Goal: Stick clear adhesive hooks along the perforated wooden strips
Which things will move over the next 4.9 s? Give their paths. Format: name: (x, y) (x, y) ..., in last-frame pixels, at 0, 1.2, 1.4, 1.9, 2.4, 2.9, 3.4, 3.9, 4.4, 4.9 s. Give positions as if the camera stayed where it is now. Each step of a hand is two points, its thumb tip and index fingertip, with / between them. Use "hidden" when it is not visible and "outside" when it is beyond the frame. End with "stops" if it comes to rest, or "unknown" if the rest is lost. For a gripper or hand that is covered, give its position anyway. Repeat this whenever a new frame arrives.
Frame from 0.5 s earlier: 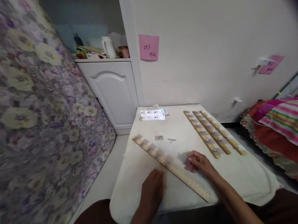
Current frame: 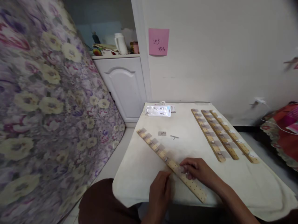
clear adhesive hook: (183, 170) (177, 167) (178, 167) (178, 167) (178, 166) (178, 166) (178, 166) (177, 168) stops
left hand: (169, 180)/(172, 176) (169, 182)/(174, 171) (170, 182)/(175, 170) (170, 182)/(175, 170) (170, 182)/(175, 170) (169, 183)/(175, 170) (169, 183)/(175, 170) (169, 182)/(174, 170) (168, 184)/(174, 171) (165, 185)/(171, 173)
right hand: (185, 167)/(181, 169) (180, 164)/(177, 163) (180, 163)/(178, 162) (181, 163)/(177, 162) (181, 163)/(177, 161) (181, 163)/(177, 161) (180, 163)/(178, 162) (179, 165)/(177, 163) (178, 166)/(177, 161) (183, 148)/(182, 145)

